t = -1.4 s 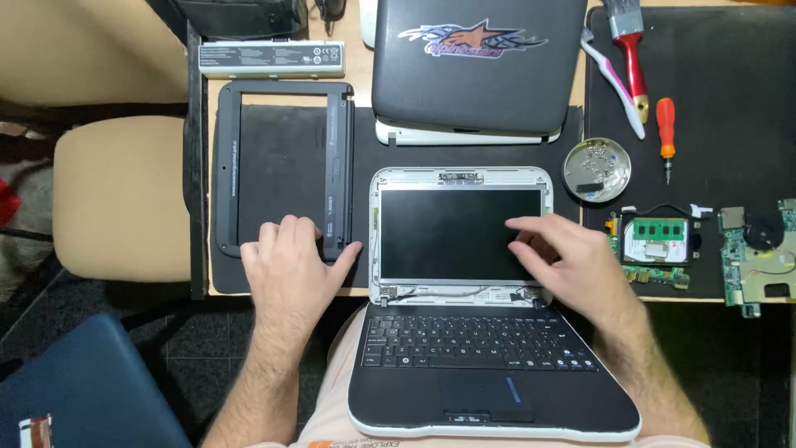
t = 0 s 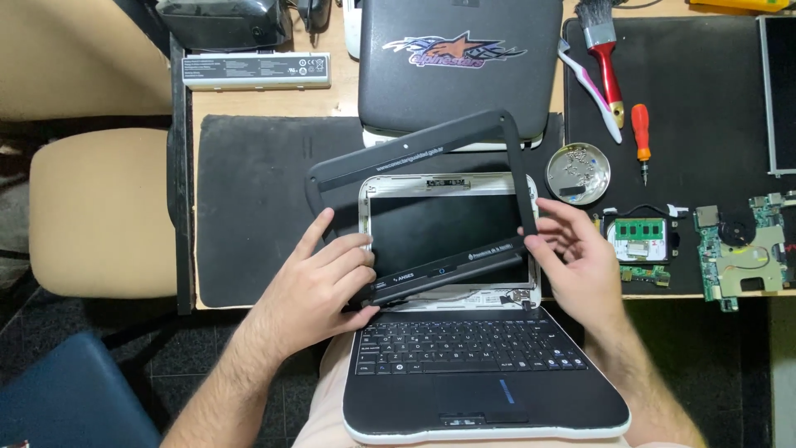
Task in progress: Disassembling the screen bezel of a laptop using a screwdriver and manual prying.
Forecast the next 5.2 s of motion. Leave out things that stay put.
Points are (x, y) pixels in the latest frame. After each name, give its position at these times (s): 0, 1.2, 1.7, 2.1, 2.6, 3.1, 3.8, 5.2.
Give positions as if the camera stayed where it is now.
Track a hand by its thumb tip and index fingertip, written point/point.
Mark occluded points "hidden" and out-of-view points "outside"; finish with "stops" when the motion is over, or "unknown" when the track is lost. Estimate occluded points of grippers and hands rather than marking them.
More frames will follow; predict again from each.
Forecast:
black screen bezel: (423, 209) (455, 228) (454, 239) (450, 240) (449, 241) (448, 241) (448, 209) (444, 199)
open black and white laptop: (458, 309) (458, 309) (458, 309) (458, 309) (458, 309) (458, 309) (455, 298) (448, 282)
left hand: (376, 304)/(367, 282) (366, 294)/(356, 257) (370, 300)/(361, 263) (370, 306)/(360, 268) (367, 304)/(360, 256) (367, 299)/(356, 270) (359, 282)/(368, 234) (390, 271)/(351, 220)
right hand: (530, 241)/(537, 202) (540, 283)/(551, 230) (534, 295)/(544, 245) (530, 297)/(541, 247) (530, 297)/(539, 245) (531, 299)/(543, 246) (547, 280)/(551, 230) (492, 270)/(561, 160)

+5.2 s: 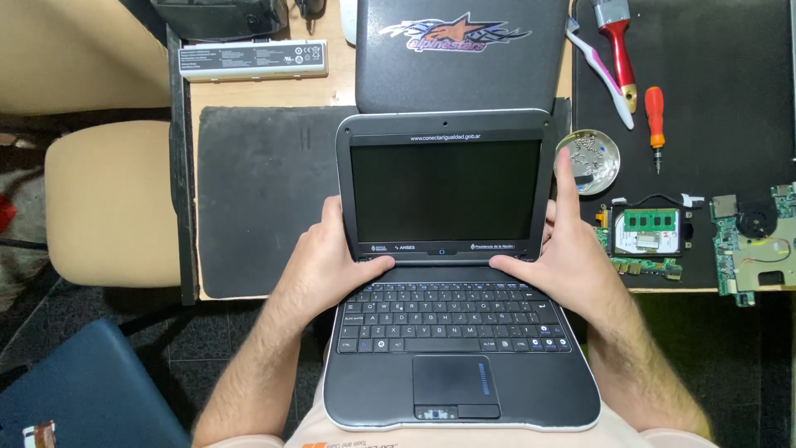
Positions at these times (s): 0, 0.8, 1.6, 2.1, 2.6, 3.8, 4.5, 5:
black screen bezel: (445, 189) (445, 188) (444, 188) (444, 189) (446, 188) (447, 188) (449, 190) (458, 229)
left hand: (390, 263)/(352, 211) (410, 262)/(321, 153) (359, 241)/(364, 198) (355, 216)/(361, 177) (347, 201)/(359, 171) (342, 150)/(357, 123) (344, 124)/(369, 112) (352, 198)/(369, 190)
right hand: (495, 262)/(569, 147) (480, 264)/(539, 141) (540, 252)/(541, 203) (540, 230)/(528, 207) (546, 219)/(536, 198) (554, 162)/(543, 133) (565, 131)/(547, 117) (603, 202)/(583, 186)

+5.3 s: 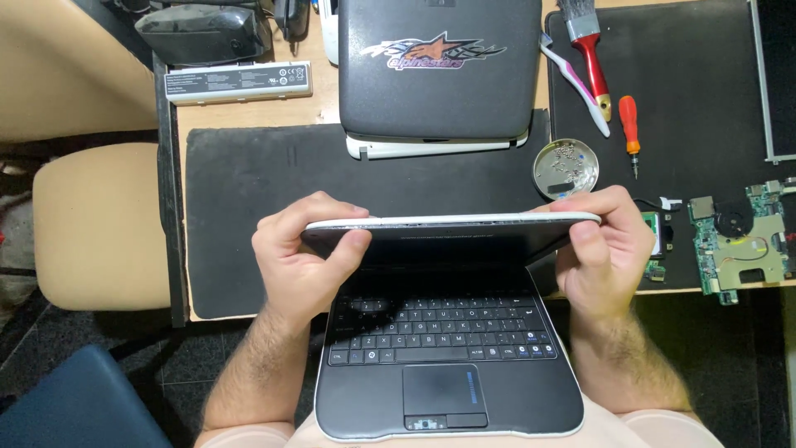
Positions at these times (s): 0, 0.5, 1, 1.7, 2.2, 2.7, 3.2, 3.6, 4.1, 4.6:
black screen bezel: (444, 246) (443, 243) (440, 242) (443, 240) (438, 238) (443, 233) (443, 230) (447, 228) (444, 227) (442, 216)
open black and white laptop: (435, 295) (434, 292) (430, 292) (430, 292) (428, 293) (433, 287) (434, 284) stops
left hand: (365, 225)/(359, 220) (373, 216)/(362, 213) (383, 208)/(378, 202) (428, 198)/(418, 206) (412, 205)/(389, 188) (316, 214)/(342, 202) (333, 246)/(353, 213) (342, 265)/(347, 256) (344, 269)/(344, 259) (331, 254)/(332, 233)
right hand: (581, 220)/(564, 209) (570, 207)/(562, 207) (538, 203)/(539, 197) (532, 197)/(531, 194) (507, 195)/(517, 192) (591, 205)/(559, 199) (596, 198)/(558, 179) (544, 246)/(542, 243) (524, 263)/(532, 250) (514, 281)/(578, 196)

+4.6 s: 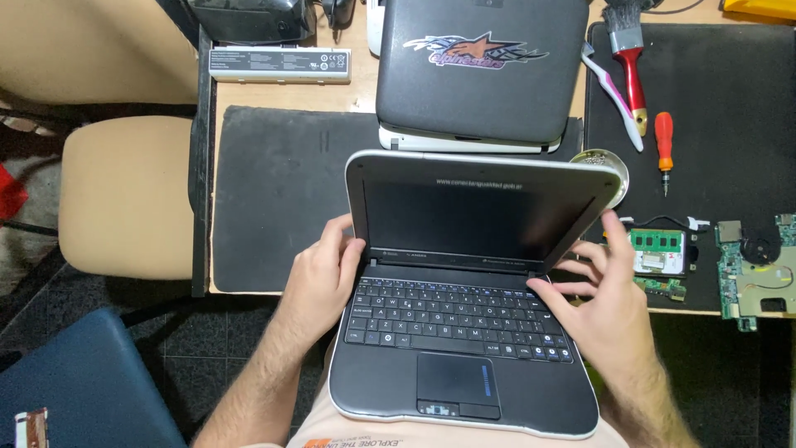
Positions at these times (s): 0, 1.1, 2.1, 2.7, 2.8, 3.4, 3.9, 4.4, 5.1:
black screen bezel: (469, 218) (465, 198) (463, 198) (461, 195) (459, 193) (450, 227) (453, 242) stops
open black and white laptop: (455, 279) (457, 280) (456, 278) (455, 276) (455, 272) (451, 307) (455, 317) stops
left hand: (356, 245)/(358, 224) (415, 265)/(364, 181) (372, 261)/(380, 228) (366, 232)/(373, 210) (367, 229)/(372, 209) (362, 260)/(365, 240) (368, 274)/(360, 237) (387, 245)/(378, 203) (499, 252)/(516, 201)
right hand: (534, 290)/(609, 212) (490, 273)/(553, 165) (539, 273)/(582, 174) (535, 270)/(561, 201) (531, 267)/(550, 207) (523, 299)/(535, 232) (526, 305)/(540, 245) (548, 261)/(554, 231) (665, 169)/(679, 150)

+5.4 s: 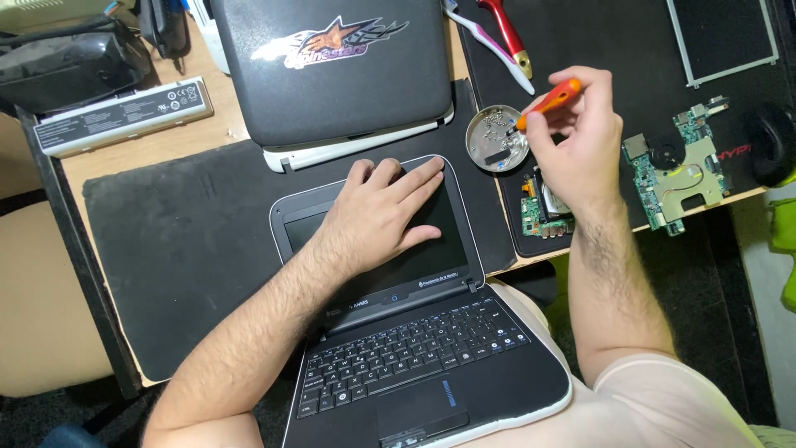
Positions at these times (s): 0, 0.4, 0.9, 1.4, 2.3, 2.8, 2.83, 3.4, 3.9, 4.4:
orange screwdriver: (547, 103) (551, 101) (557, 99) (535, 100) (543, 98) (490, 133) (487, 136) (471, 144) (476, 141) (469, 143)
left hand: (441, 234)/(437, 174) (445, 227)/(442, 175) (445, 224)/(443, 173) (445, 226)/(443, 172) (431, 201)/(440, 174) (432, 185)/(432, 166) (433, 184)/(431, 165) (427, 174)/(429, 167) (428, 185)/(428, 173) (429, 188)/(429, 175)
right hand: (535, 114)/(554, 82) (539, 109)/(561, 74) (542, 106)/(567, 72) (522, 108)/(546, 71) (528, 104)/(555, 69) (478, 136)/(503, 98) (475, 139)/(499, 101) (457, 152)/(478, 112) (465, 143)/(483, 107) (459, 145)/(473, 109)

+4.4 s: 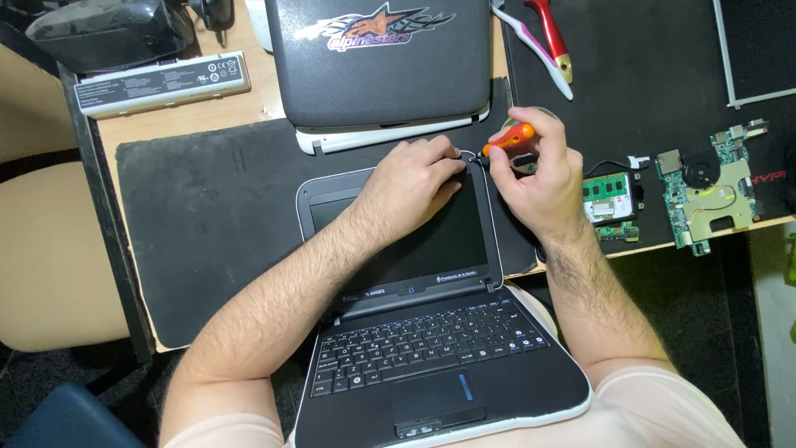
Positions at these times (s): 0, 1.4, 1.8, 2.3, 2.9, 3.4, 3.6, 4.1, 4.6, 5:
orange screwdriver: (506, 142) (492, 138) (486, 136) (495, 135) (493, 138) (489, 141) (498, 141) (488, 135) (495, 142) (489, 136)
right hand: (495, 144)/(514, 108) (482, 144)/(509, 114) (475, 139)/(495, 117) (477, 137)/(507, 118) (479, 138)/(508, 117) (475, 138)/(491, 123) (477, 136)/(517, 123) (484, 138)/(499, 115) (472, 139)/(508, 125) (477, 136)/(495, 115)

